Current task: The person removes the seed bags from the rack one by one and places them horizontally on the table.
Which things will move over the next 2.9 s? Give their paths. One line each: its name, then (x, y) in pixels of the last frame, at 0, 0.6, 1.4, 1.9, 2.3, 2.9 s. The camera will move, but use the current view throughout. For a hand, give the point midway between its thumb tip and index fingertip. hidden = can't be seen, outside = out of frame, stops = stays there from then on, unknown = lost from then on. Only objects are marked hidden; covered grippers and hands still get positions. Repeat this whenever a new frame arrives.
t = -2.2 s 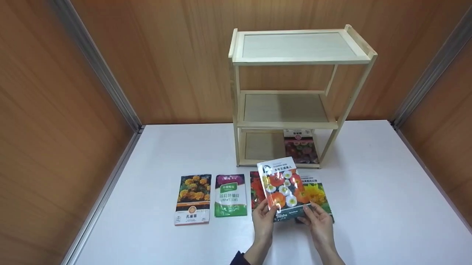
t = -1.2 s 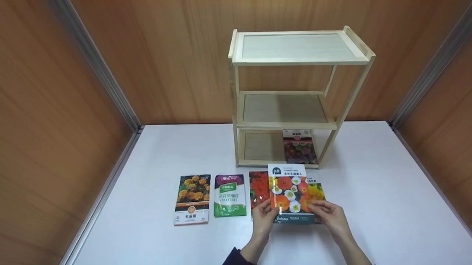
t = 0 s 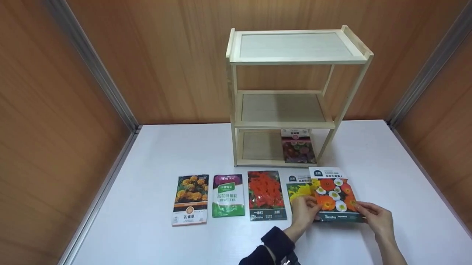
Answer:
orange and white poppy seed bag: (336, 194) (351, 195) (350, 197) (349, 198) (352, 193) (352, 193)
left hand: (317, 204) (333, 206) (333, 205) (323, 199) (299, 178) (283, 163)
right hand: (354, 203) (370, 201) (370, 206) (362, 198) (332, 182) (302, 161)

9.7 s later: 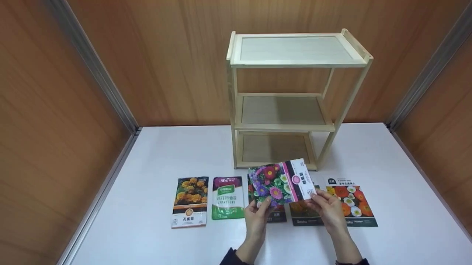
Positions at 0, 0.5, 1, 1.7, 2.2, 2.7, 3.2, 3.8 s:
purple and pink aster seed bag: (281, 183) (275, 183) (281, 194) (284, 191) (284, 184) (289, 191) (297, 195) (330, 196)
left hand: (264, 194) (266, 194) (267, 200) (271, 200) (272, 201) (272, 206) (281, 209) (276, 216)
right hand: (308, 193) (299, 195) (306, 199) (308, 199) (303, 200) (308, 198) (312, 203) (346, 205)

